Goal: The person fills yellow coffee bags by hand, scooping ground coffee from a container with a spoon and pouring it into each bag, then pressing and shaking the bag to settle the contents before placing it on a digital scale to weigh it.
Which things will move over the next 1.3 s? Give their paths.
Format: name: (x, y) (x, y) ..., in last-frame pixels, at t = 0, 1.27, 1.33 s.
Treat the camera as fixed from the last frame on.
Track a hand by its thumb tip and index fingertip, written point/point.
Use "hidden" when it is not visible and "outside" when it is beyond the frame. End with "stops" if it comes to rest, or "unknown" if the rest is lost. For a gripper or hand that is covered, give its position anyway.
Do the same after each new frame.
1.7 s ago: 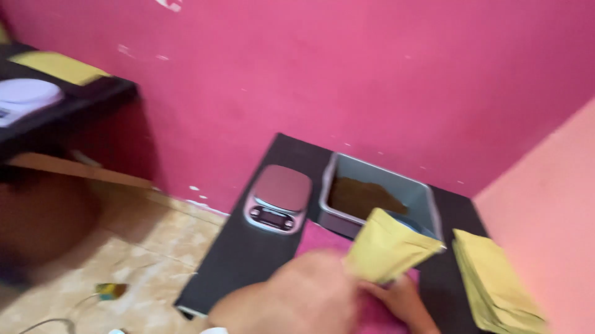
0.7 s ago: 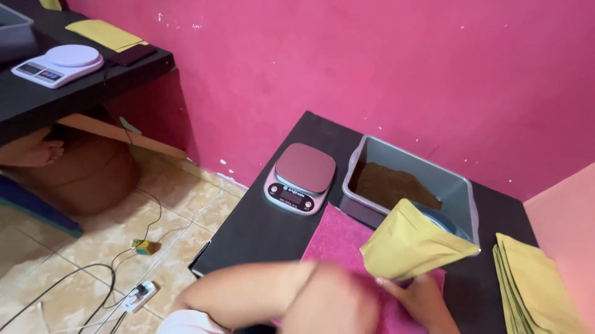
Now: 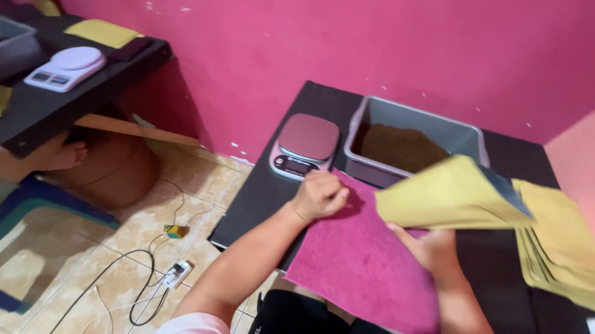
open yellow coffee bag: (448, 199) (398, 204) (400, 203)
right hand: (382, 230)/(408, 211) (384, 241)/(397, 215) (383, 241)/(394, 217)

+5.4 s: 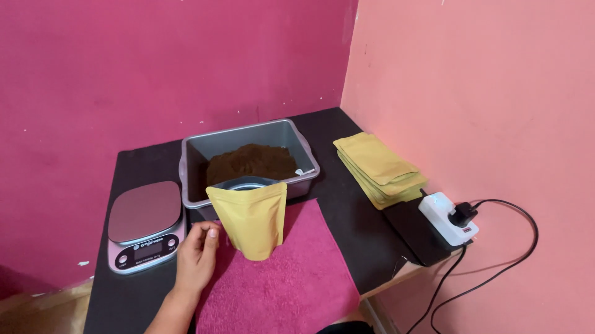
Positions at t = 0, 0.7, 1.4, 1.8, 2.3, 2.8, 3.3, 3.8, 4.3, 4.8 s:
open yellow coffee bag: (251, 219) (246, 215) (206, 227) (202, 225) (224, 231) (246, 220) (250, 218) (265, 204) (275, 199) (287, 201)
left hand: (215, 232)/(219, 230) (244, 262)/(235, 236) (237, 257)/(219, 234) (234, 259)/(226, 241) (245, 260)/(238, 240) (265, 266)/(228, 214) (247, 244)/(236, 224) (254, 252)/(228, 213) (256, 253)/(240, 227) (249, 262)/(232, 218)
right hand: outside (284, 272)/(284, 221) (251, 267)/(239, 212) (255, 261)/(246, 215) (252, 272)/(241, 220) (251, 253)/(261, 205) (266, 254)/(262, 210) (264, 250)/(268, 214) (261, 260)/(266, 221) (275, 256)/(281, 236)

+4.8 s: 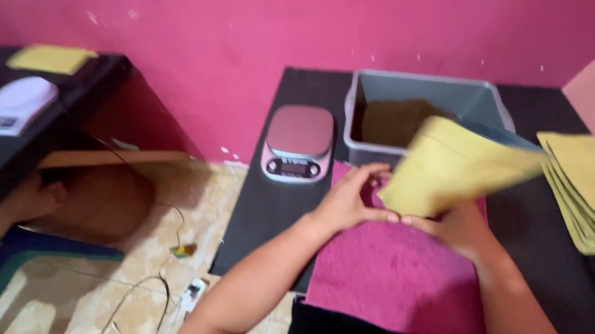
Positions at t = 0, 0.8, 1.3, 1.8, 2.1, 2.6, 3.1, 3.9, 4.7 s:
open yellow coffee bag: (451, 171) (430, 171) (452, 157) (418, 179) (433, 165) (404, 151) (403, 152) (424, 161) (430, 165)
left hand: (395, 223)/(387, 166) (388, 229)/(380, 181) (394, 210)/(385, 179) (393, 224)/(381, 194) (395, 218)/(381, 188) (383, 212)/(383, 184) (367, 202)/(375, 186) (374, 227)/(377, 166) (384, 216)/(375, 173)
right hand: (410, 224)/(423, 206) (405, 227)/(414, 209) (397, 224)/(417, 190) (394, 232)/(404, 191) (393, 228)/(405, 192) (399, 207)/(410, 168) (400, 205)/(403, 175) (402, 203)/(408, 179) (397, 216)/(411, 186)

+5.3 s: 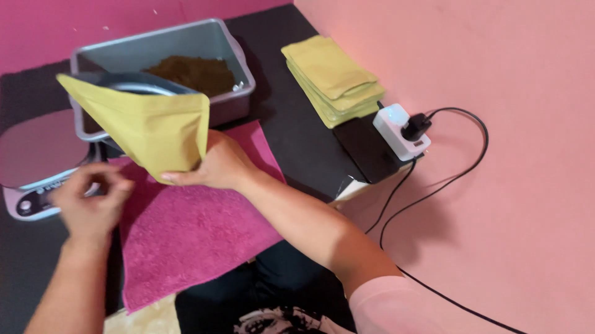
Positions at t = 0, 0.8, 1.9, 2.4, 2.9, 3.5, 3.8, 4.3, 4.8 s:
open yellow coffee bag: (153, 125) (138, 138) (142, 132) (144, 134) (150, 138) (183, 105) (172, 129) (164, 138) (182, 120)
left hand: (133, 184)/(115, 174) (383, 190)/(371, 139) unknown
right hand: (166, 181)/(179, 145) (175, 194)/(183, 160) (176, 189)/(186, 157) (175, 189)/(185, 158) (164, 185)/(175, 154) (167, 192)/(175, 137) (183, 195)/(177, 154) (194, 183)/(189, 165) (183, 182)/(184, 153)

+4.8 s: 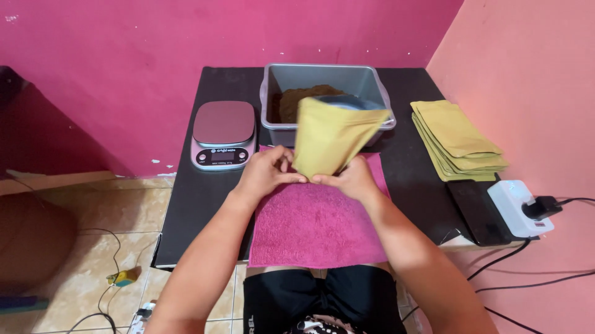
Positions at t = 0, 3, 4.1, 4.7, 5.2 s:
open yellow coffee bag: (335, 136) (312, 149) (300, 129) (341, 136) (324, 142)
left hand: (304, 186)/(290, 164) (299, 167)/(290, 153) (308, 179)/(298, 162) (313, 182)/(299, 137) (312, 186)/(303, 162)
right hand: (316, 185)/(323, 162) (355, 242)/(344, 249) (322, 192)/(322, 152) (320, 179)/(330, 156) (320, 190)/(330, 162)

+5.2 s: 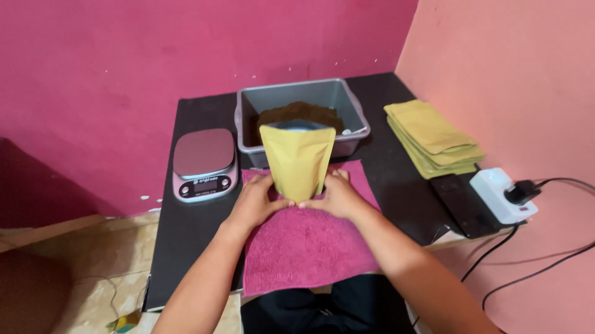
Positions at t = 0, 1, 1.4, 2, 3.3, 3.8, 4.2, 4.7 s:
open yellow coffee bag: (298, 161) (299, 159) (316, 147) (313, 151) (331, 142) (304, 152) (317, 153) (303, 159)
left hand: (293, 207)/(281, 184) (294, 208)/(276, 171) (296, 206)/(279, 170) (295, 216)/(281, 180) (295, 218)/(278, 176) (292, 218)/(281, 178) (293, 222)/(282, 181) (294, 223)/(281, 181)
right hand: (302, 210)/(309, 180) (302, 208)/(311, 177) (302, 203)/(311, 171) (305, 201)/(308, 179) (308, 196)/(312, 176) (304, 201)/(310, 177) (304, 205)/(306, 178) (336, 202)/(332, 182)

